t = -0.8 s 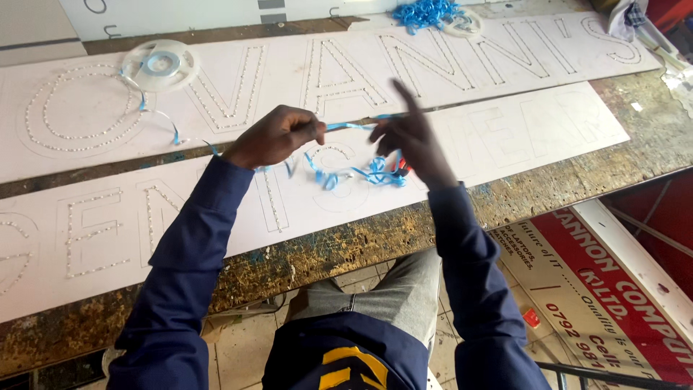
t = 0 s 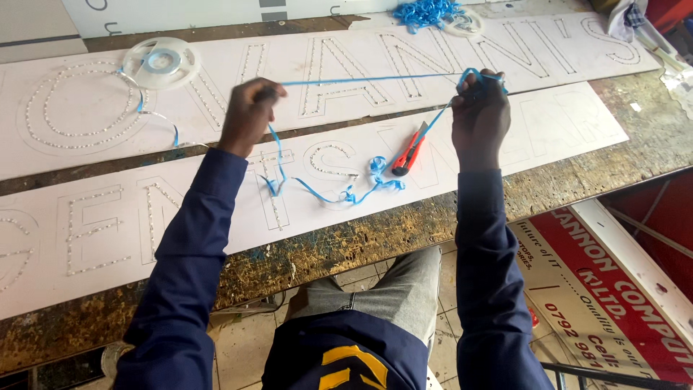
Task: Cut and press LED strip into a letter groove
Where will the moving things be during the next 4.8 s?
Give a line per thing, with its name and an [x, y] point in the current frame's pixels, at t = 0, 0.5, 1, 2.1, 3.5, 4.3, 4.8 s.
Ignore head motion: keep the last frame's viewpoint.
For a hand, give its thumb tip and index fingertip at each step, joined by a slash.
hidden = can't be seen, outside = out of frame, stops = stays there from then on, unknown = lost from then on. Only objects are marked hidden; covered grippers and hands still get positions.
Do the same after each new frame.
blue backing tape strip: [417, 114] [431, 112] [352, 124] [375, 107] [447, 92] [382, 154] [403, 137]
left hand: [276, 94]/[285, 97] [235, 62]/[251, 75] [366, 75]/[377, 78] [359, 109]/[379, 117] [369, 218]/[388, 199] [367, 162]/[389, 136] [377, 192]/[390, 162]
right hand: [484, 76]/[486, 74] [519, 68]/[504, 65] [343, 109]/[340, 122] [394, 93]/[383, 83] [467, 76]/[464, 69] [386, 142]/[374, 130] [414, 121]/[401, 114]

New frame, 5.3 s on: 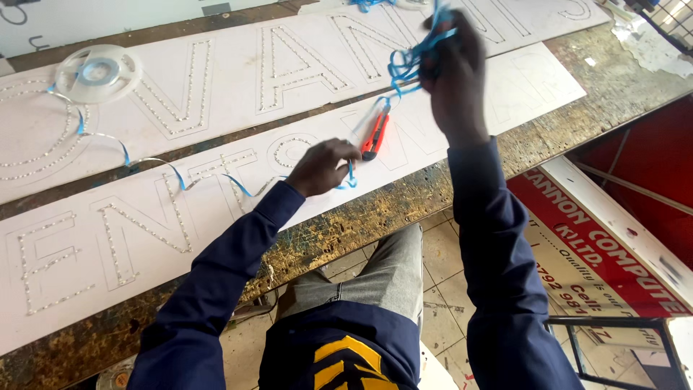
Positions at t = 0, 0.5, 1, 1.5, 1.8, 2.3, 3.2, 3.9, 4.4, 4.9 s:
blue backing tape strip: [417, 56] [334, 137] [333, 110] [290, 90] [281, 83] [303, 149] [303, 69] [323, 92] [318, 81] [326, 136]
left hand: [345, 166]/[359, 160] [318, 116]/[328, 111] [335, 142]/[321, 80] [289, 92]/[308, 101] [275, 83]/[295, 93] [310, 156]/[301, 154] [307, 77]/[294, 79] [318, 138]/[308, 95] [327, 103]/[318, 95] [308, 113]/[302, 94]
right hand: [439, 21]/[427, 34] [327, 146]/[320, 135] [332, 98]/[333, 105] [351, 124]/[355, 76] [308, 158]/[303, 154] [315, 153]/[316, 151] [292, 116]/[299, 66] [316, 95]/[315, 76] [315, 100]/[307, 71] [326, 142]/[320, 140]

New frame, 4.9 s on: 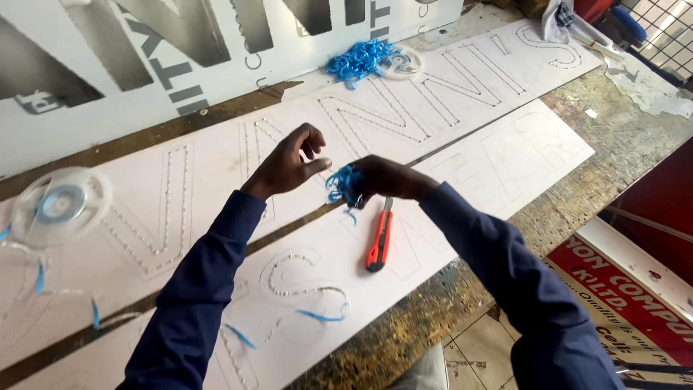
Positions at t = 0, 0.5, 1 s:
blue backing tape strip: [345, 185] [356, 87] hidden
left hand: [328, 160]/[323, 141] [343, 202]/[345, 183] [328, 198]/[331, 193]
right hand: [345, 191]/[339, 188] [351, 165]/[350, 143] [354, 200]/[349, 181]

